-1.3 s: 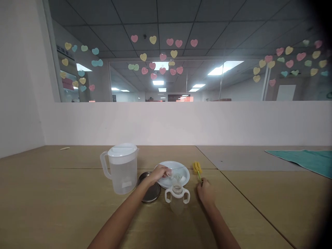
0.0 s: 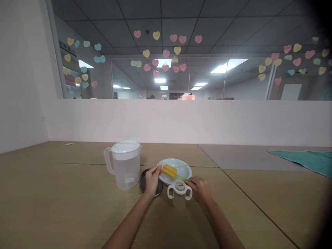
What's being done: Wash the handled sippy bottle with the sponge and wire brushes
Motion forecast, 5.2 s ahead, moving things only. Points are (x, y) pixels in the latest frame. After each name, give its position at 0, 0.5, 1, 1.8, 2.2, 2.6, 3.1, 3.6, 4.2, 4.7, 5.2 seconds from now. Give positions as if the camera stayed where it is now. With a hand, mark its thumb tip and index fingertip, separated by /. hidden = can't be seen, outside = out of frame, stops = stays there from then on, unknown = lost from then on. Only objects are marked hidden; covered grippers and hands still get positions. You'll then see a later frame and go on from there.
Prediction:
yellow sponge brush with green handle: (176, 175) (185, 168) (187, 169) (188, 166) (176, 173) (177, 177) (188, 165) (189, 164) (190, 164) (189, 166) (180, 171)
small clear bottle straw piece: (160, 168) (151, 167) (150, 176) hidden hidden hidden hidden hidden hidden hidden hidden
clear domed bottle cap: hidden (171, 170) (171, 170) (169, 165) (157, 168) (164, 172) (151, 174) (152, 176) (146, 176) stops
clear silicone bottle nipple: hidden hidden hidden hidden hidden hidden (175, 174) (175, 174) (175, 172) (172, 167) (161, 165)
left hand: (161, 166)/(163, 167) (153, 164)/(151, 166) (151, 176)/(151, 179) (168, 170)/(171, 158) (154, 173)/(161, 163) (164, 179)/(169, 166) (149, 175)/(150, 166) (147, 178)/(154, 167) (175, 176)/(176, 172) (170, 169)/(174, 166) (161, 166)/(159, 165)
right hand: (186, 179)/(190, 185) (191, 175)/(195, 180) (194, 176)/(195, 180) (195, 174)/(194, 177) (190, 181)/(189, 178) (191, 183)/(190, 181) (197, 175)/(199, 175) (197, 174)/(199, 175) (198, 174)/(200, 175) (197, 174)/(198, 177) (189, 179)/(189, 179)

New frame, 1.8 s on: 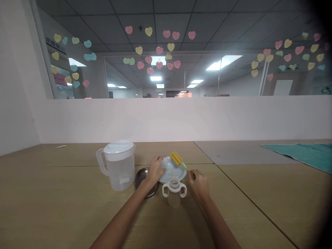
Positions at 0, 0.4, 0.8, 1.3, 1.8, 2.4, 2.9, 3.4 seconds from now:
yellow sponge brush with green handle: (183, 165) (171, 171) (172, 176) (183, 163) (184, 163) (185, 162) (184, 164) (175, 170)
clear domed bottle cap: (163, 164) (151, 168) (157, 171) (146, 174) (147, 176) (140, 176) stops
clear silicone bottle nipple: hidden hidden hidden (170, 173) (170, 173) (170, 171) (167, 166) (155, 165)
left hand: (163, 169)/(166, 157) (148, 173)/(155, 162) (158, 179)/(162, 165) (143, 175)/(145, 165) (142, 178)/(149, 167) (170, 174)/(171, 171) (166, 168)/(169, 164) (155, 166)/(154, 165)
right hand: (190, 172)/(189, 175) (184, 179)/(184, 176) (185, 181)/(185, 179) (192, 173)/(193, 173) (192, 171)/(194, 172) (193, 171)/(194, 173) (191, 172)/(193, 174) (184, 177)/(184, 177)

